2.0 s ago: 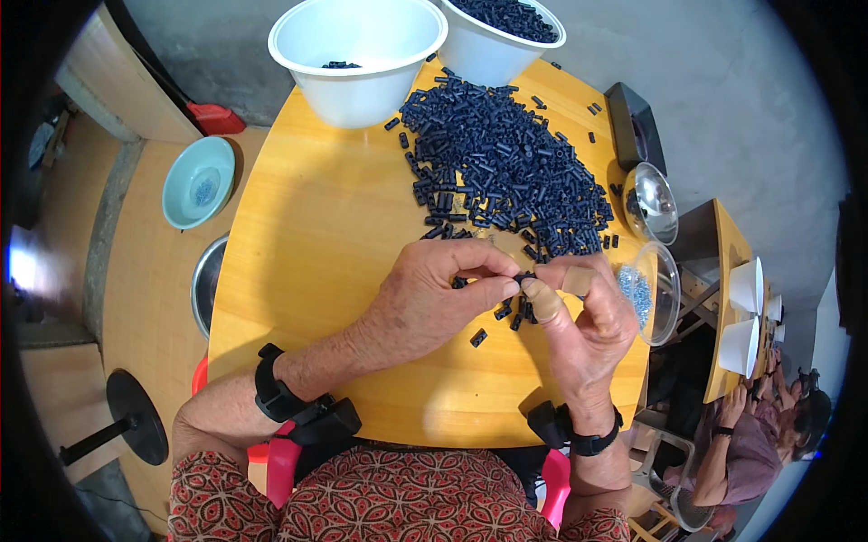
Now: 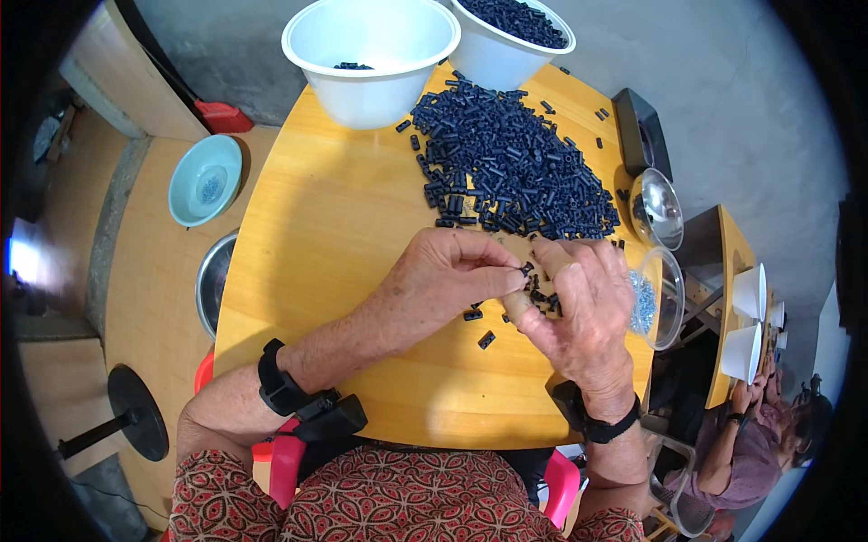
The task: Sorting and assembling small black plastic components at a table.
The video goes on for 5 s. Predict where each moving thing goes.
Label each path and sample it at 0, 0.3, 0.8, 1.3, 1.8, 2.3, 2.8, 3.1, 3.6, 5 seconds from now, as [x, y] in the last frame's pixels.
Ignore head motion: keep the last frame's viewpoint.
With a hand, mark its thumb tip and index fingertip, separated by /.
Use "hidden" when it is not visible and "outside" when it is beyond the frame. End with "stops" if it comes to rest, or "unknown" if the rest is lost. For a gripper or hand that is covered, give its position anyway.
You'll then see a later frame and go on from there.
small black plastic clip: [525, 271] [524, 274] [509, 252] [490, 223] [201, 258] hidden hidden hidden hidden hidden
left hand: [514, 282]/[517, 275] [514, 286]/[514, 282] [509, 292]/[510, 286] [468, 237]/[474, 229] [199, 262]/[201, 258] [264, 223]/[269, 217] [533, 269]/[528, 265] [525, 263]/[522, 262] [508, 238]/[507, 238] [546, 310]/[556, 290]
right hand: [523, 287]/[541, 262] [518, 295]/[541, 284] [513, 295]/[535, 296] [547, 283]/[558, 251] [562, 292]/[560, 279] [571, 311]/[574, 295] [581, 326]/[585, 322] [569, 320]/[571, 310] [558, 309]/[559, 302] [554, 331]/[566, 307]

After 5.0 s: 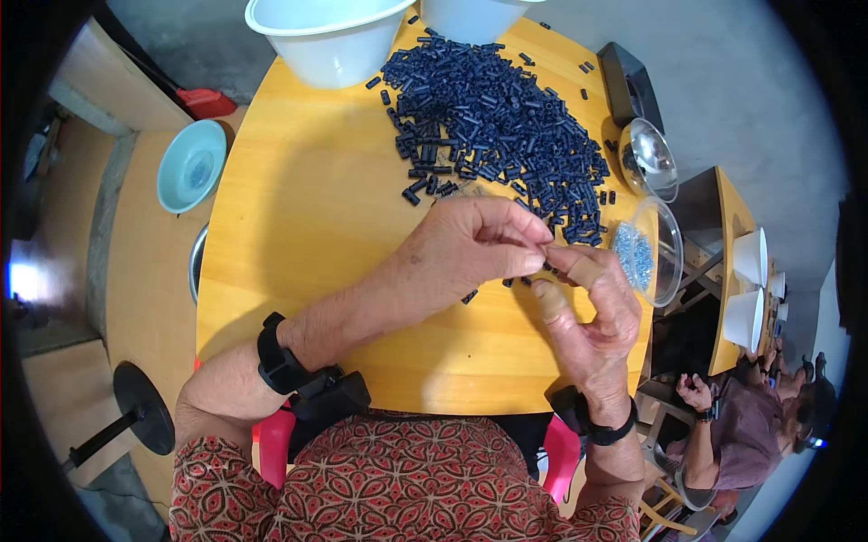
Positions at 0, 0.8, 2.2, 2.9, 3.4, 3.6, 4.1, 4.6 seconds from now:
small black plastic piece: [547, 266] [539, 271] [506, 229] [490, 209] [456, 158] [458, 159] [462, 164] [484, 188]
tiny metal spring: hidden hidden hidden hidden [477, 191] [477, 191] [494, 195] [513, 198]
left hand: [531, 261]/[542, 241] [532, 263]/[537, 240] [501, 233]/[508, 240] [480, 218]/[482, 213] [452, 165]/[457, 165] [453, 166]/[458, 166] [454, 172]/[460, 170] [472, 200]/[474, 192]
right hand: [541, 285]/[552, 257] [527, 278]/[542, 253] [503, 248]/[515, 226] [504, 228]/[508, 202] [505, 206]/[500, 188] [492, 204]/[487, 186] [495, 208]/[489, 193] [516, 203]/[515, 186]

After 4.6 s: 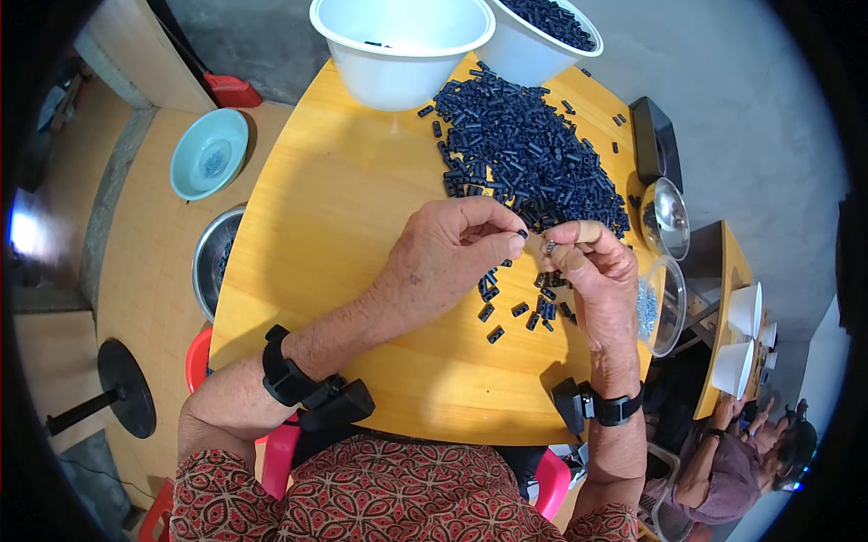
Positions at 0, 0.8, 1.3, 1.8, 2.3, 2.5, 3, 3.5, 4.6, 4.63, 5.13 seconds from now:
small black plastic piece: [522, 234] [517, 225] [520, 230] [536, 267] [537, 269] [539, 271] [539, 271] [538, 268] [534, 255] [533, 253] [535, 260]
tiny metal spring: [548, 248] hidden hidden [547, 265] [547, 265] [548, 264] [544, 268] hidden hidden hidden hidden
left hand: [511, 245]/[512, 237] [506, 237]/[504, 231] [507, 241]/[508, 233] [523, 272]/[528, 265] [523, 277]/[527, 268] [525, 277]/[529, 267] [523, 279]/[528, 268] [528, 279]/[534, 269] [526, 269]/[531, 264] stops
right hand: [549, 252]/[550, 236] [538, 301]/[538, 290] [521, 316]/[523, 310] [551, 276]/[560, 265] [551, 280]/[559, 265] [553, 277]/[560, 261] [552, 274]/[554, 262] [534, 286]/[551, 266] [590, 300]/[607, 278] [596, 304]/[609, 284] [553, 334]/[555, 325]

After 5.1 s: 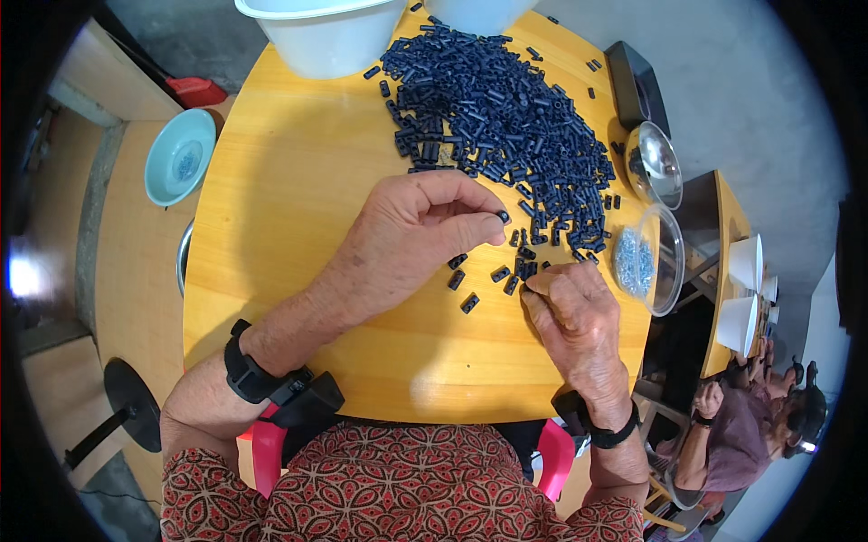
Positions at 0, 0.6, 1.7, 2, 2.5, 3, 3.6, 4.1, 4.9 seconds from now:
small black plastic piece: [503, 215] [517, 243] [515, 253] [515, 242] [521, 244] [520, 248] [521, 253] [518, 232] [340, 158]
small black plastic piece: hidden [549, 264] [519, 240] [543, 234] [536, 236] [533, 241] [524, 254] [521, 232] [344, 157]
left hand: [492, 231]/[496, 219] [505, 255]/[509, 242] [501, 263]/[509, 250] [505, 256]/[513, 246] [508, 256]/[515, 246] [509, 257]/[515, 248] [504, 260]/[510, 255] [505, 242]/[512, 245] [493, 241]/[496, 238]
right hand: [538, 297]/[538, 287] [551, 268]/[555, 252] [529, 253]/[526, 229] [538, 248]/[544, 230] [538, 247]/[547, 225] [528, 258]/[540, 238] [515, 264]/[531, 244] [501, 255]/[530, 229] [495, 247]/[523, 248]

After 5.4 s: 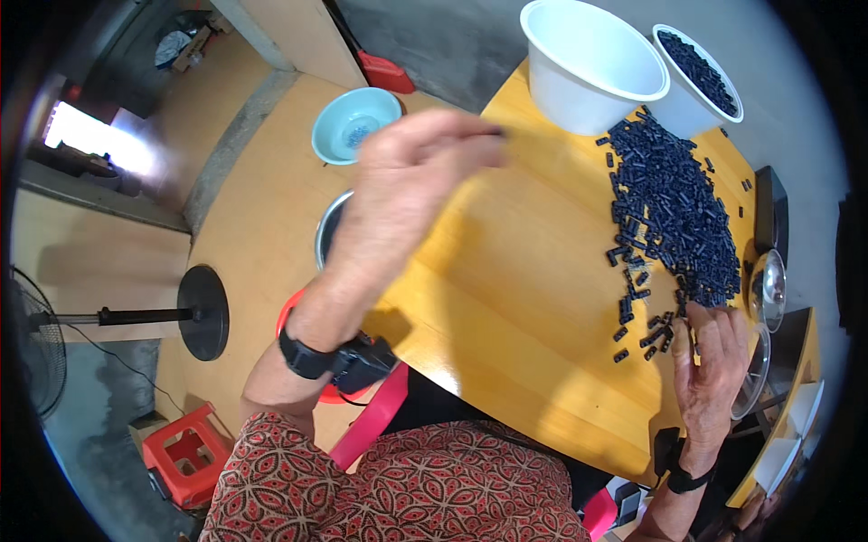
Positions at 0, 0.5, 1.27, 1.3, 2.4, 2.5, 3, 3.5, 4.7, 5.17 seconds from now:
small black plastic piece: hidden hidden [627, 308] [628, 309] [667, 340] [669, 340] [659, 264] [655, 264] [662, 302] [660, 303]
left hand: [487, 155]/[491, 146] [352, 192]/[353, 174] [612, 334]/[608, 324] [612, 336]/[609, 324] [668, 333]/[662, 340] [666, 333]/[662, 337] [656, 271]/[654, 270] [648, 270]/[646, 263] [649, 309]/[653, 300] [649, 309]/[650, 302]
right hand: [685, 327]/[694, 308] [681, 329]/[688, 315] [659, 371]/[668, 364] [658, 372]/[667, 364] [658, 349]/[679, 333] [656, 348]/[677, 332] [668, 319]/[676, 305] [642, 309]/[648, 303] [671, 310]/[685, 306] [672, 308]/[684, 300]

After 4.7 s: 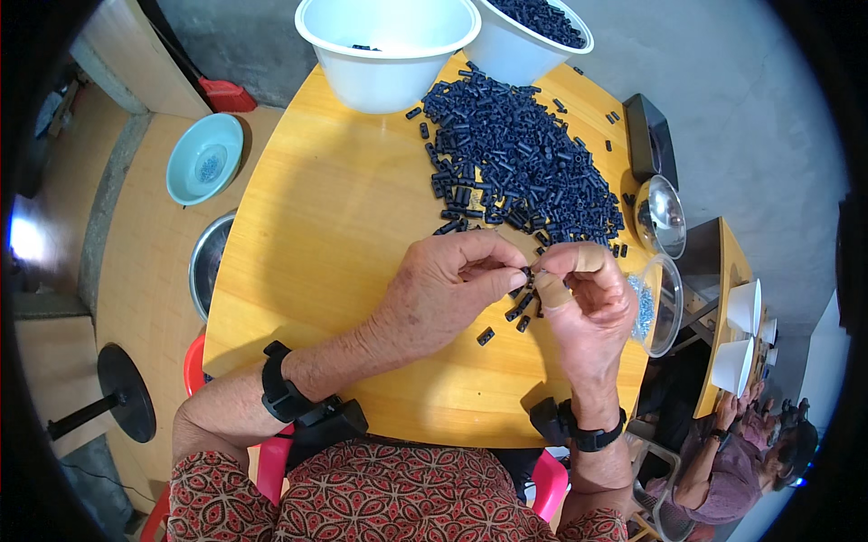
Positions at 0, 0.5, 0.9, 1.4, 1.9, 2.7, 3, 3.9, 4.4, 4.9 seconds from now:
small black plastic piece: [526, 271] [524, 272] [522, 273] [519, 271] hidden hidden hidden [515, 275] [508, 248] [502, 232]
left hand: [511, 282]/[516, 271] [511, 282]/[512, 273] [509, 283]/[510, 271] [508, 283]/[513, 269] [512, 282]/[519, 271] [512, 284]/[520, 275] [513, 289]/[519, 284] [510, 280]/[516, 274] [502, 259]/[508, 250] [494, 242]/[502, 230]
right hand: [537, 278]/[551, 272] [537, 276]/[549, 264] [528, 279]/[543, 275] [525, 293]/[534, 279] [518, 293]/[530, 273] [516, 296]/[532, 275] [519, 302]/[533, 281] [571, 351]/[574, 321] [566, 338]/[572, 318] [562, 320]/[567, 304]

